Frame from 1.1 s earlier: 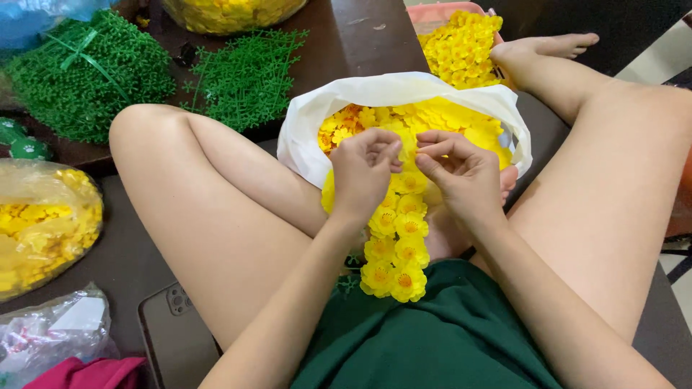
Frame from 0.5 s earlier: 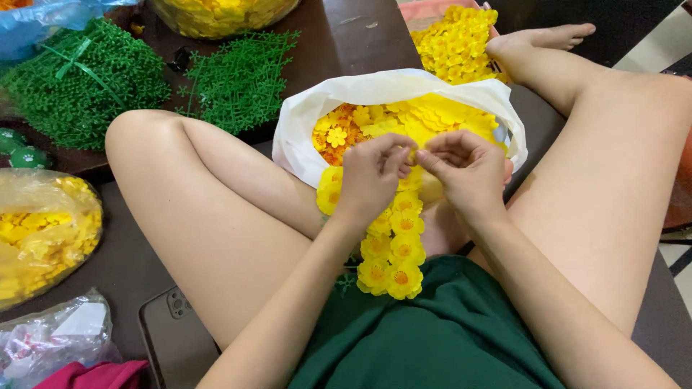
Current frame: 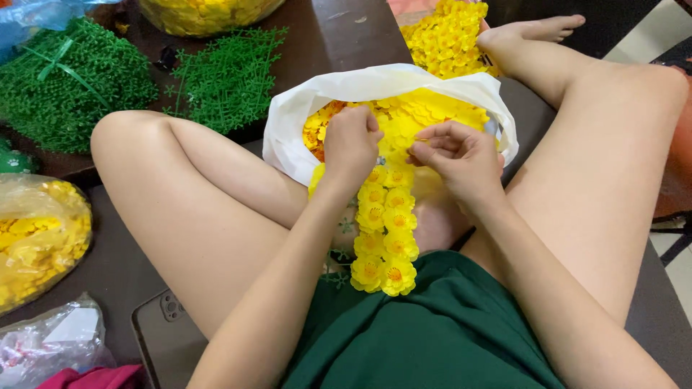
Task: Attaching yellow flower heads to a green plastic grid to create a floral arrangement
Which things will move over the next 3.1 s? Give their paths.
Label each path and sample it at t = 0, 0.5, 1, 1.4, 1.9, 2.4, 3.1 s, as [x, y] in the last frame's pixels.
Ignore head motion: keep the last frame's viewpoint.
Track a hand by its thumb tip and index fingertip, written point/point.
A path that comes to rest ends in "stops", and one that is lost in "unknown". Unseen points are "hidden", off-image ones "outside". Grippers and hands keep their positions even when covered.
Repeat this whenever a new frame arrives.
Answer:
small orange-yellow flower center: [418, 142] [402, 148] [415, 143] [481, 143] [447, 149] [431, 147] hidden
yellow fabric petal layer: hidden hidden hidden [475, 145] [443, 127] [426, 144] [419, 140]
left hand: [377, 132]/[374, 130] [394, 135]/[396, 128] [408, 139]/[418, 132] [455, 139]/[478, 118] [438, 108]/[432, 109] [420, 133]/[423, 127] [407, 135]/[417, 119]
right hand: [409, 147]/[418, 132] [398, 155]/[407, 142] [408, 151]/[421, 139] [480, 141]/[511, 111] [444, 146]/[463, 125] [430, 147]/[440, 141] [419, 148]/[429, 133]

